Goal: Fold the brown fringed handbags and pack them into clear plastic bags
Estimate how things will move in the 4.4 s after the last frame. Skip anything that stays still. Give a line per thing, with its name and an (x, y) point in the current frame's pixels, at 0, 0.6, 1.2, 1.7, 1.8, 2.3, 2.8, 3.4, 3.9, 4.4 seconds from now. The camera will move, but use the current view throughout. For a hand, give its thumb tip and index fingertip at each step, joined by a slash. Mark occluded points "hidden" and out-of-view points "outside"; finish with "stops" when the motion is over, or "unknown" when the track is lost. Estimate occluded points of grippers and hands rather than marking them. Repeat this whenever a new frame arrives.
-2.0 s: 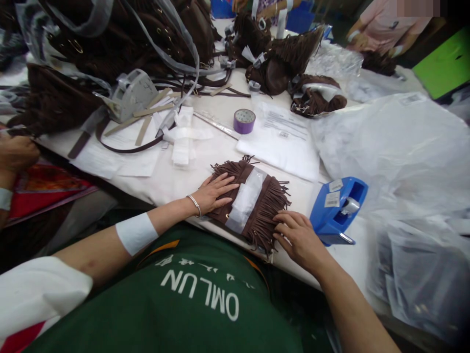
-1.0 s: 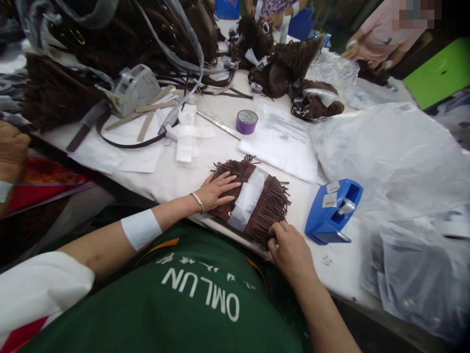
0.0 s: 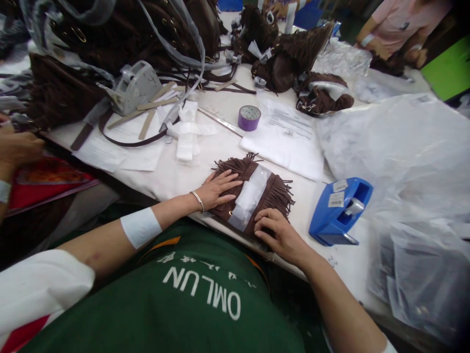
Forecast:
right hand: (259, 233)/(257, 235) (293, 244)/(299, 230) (292, 197)/(297, 180) (283, 184)/(280, 180) (287, 188)/(284, 185) (300, 196)/(296, 194) (254, 183)/(257, 168) stops

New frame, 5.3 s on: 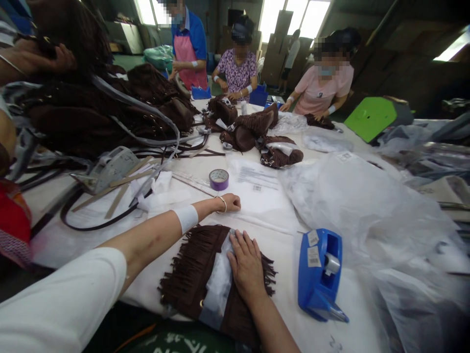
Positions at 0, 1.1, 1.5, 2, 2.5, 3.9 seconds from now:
clear plastic bag with barcode: (258, 192) (268, 187) (254, 197) (251, 204) (235, 226) (220, 305)
left hand: (238, 211)/(238, 210) (255, 195)/(254, 193) (210, 194)/(213, 189) (219, 211)/(220, 215) (196, 231)/(200, 235) unknown
right hand: (231, 254)/(230, 237) (255, 205)/(258, 196) (292, 233)/(294, 219) (266, 236)/(259, 231) unknown

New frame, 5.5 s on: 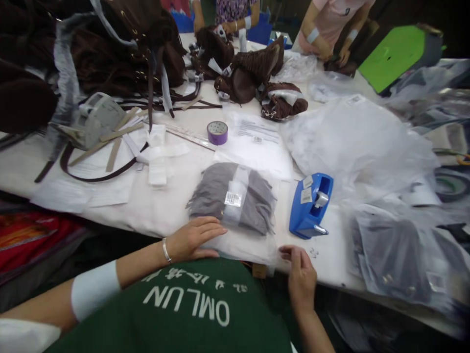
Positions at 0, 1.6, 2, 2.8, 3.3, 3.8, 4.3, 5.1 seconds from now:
brown fringed handbag: (234, 197) (234, 197) (231, 194) (232, 164) (227, 189) (227, 189) (227, 189) (232, 205)
clear plastic bag with barcode: (234, 207) (235, 207) (228, 207) (226, 185) (230, 202) (234, 197) (231, 193) (234, 210)
left hand: (215, 252)/(225, 232) (188, 240)/(211, 236) (190, 215)/(192, 211) (278, 207)/(266, 211) (212, 240)/(226, 232) (192, 223)/(207, 221) (191, 201)/(192, 205) (229, 213)/(223, 212)
right hand: (290, 251)/(281, 248) (260, 277)/(257, 258) (248, 221)/(252, 196) unknown

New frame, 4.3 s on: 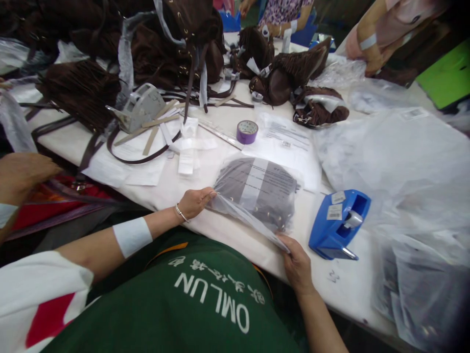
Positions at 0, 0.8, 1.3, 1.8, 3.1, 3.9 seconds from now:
brown fringed handbag: (256, 189) (261, 206) (259, 202) (256, 203) (244, 201) (234, 205)
clear plastic bag with barcode: (254, 194) (254, 211) (249, 206) (249, 207) (250, 211) (244, 214)
left hand: (214, 194)/(213, 198) (249, 214)/(243, 212) (251, 210)/(244, 209) (250, 209)/(244, 208) (242, 213)/(238, 208) (227, 198)/(223, 198)
right hand: (283, 248)/(277, 237) (291, 243)/(286, 256) (364, 252)/(348, 244) (369, 252)/(367, 242) (275, 211)/(283, 194) (238, 195)/(248, 192)

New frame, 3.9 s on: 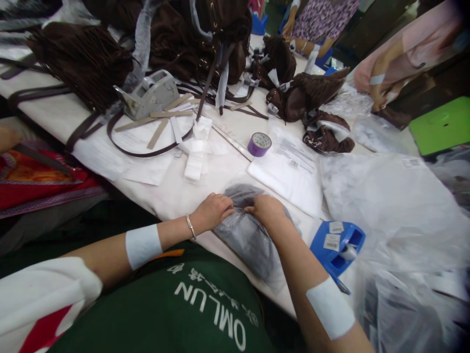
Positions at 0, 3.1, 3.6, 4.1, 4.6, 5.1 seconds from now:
brown fringed handbag: (250, 227) hidden hidden hidden outside outside
clear plastic bag with barcode: (250, 231) hidden hidden hidden outside outside
brown fringed handbag: (328, 134) (333, 130) (335, 128) (337, 125) (260, 223) (260, 219)
right hand: (245, 210)/(255, 208) (309, 103)/(313, 102) unknown

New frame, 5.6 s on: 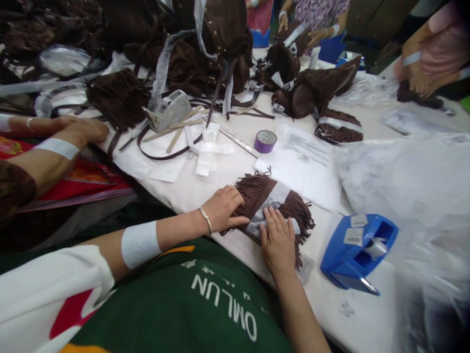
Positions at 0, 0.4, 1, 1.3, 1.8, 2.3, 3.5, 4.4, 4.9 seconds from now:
left hand: (243, 217)/(240, 207) (223, 207)/(225, 205) (254, 228)/(269, 212) (239, 209)/(249, 195) (270, 242)/(287, 245) (287, 248)/(300, 247) (273, 243)/(284, 237) (268, 191)/(276, 182) (271, 182)/(275, 178)
right hand: (262, 227)/(265, 209) (282, 232)/(294, 212) (294, 244)/(311, 224) (300, 274)/(317, 257) (306, 273)/(310, 260) (295, 270)/(309, 256) (314, 350)/(307, 336) (272, 224)/(274, 206) (271, 216)/(275, 196)

